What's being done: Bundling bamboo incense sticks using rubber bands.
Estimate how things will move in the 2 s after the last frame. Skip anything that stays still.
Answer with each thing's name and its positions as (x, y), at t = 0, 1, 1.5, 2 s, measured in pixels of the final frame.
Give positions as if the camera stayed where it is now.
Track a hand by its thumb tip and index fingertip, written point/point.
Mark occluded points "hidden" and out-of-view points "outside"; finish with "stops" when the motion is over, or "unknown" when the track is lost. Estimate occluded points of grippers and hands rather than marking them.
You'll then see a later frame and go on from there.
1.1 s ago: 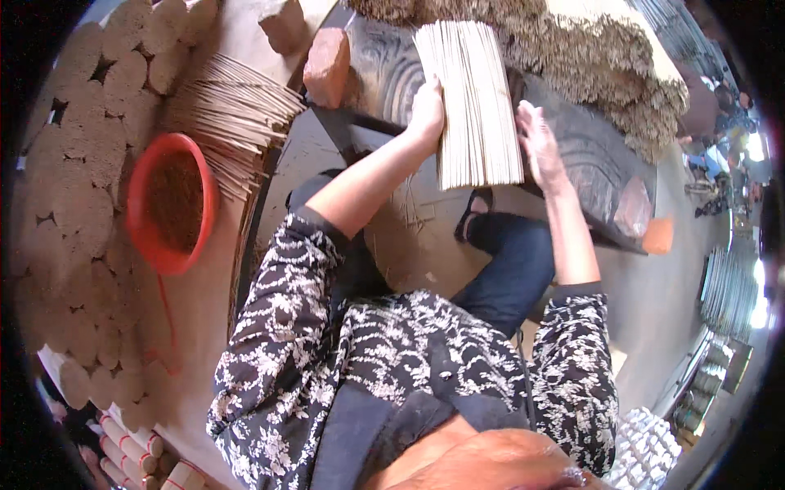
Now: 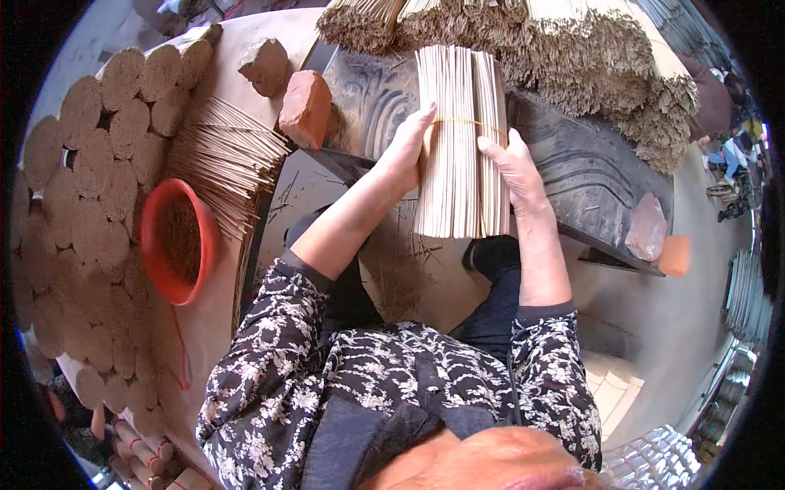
right hand: (481, 137)/(485, 123) (516, 119)/(498, 114) (518, 131)/(486, 130) (524, 134)/(485, 128)

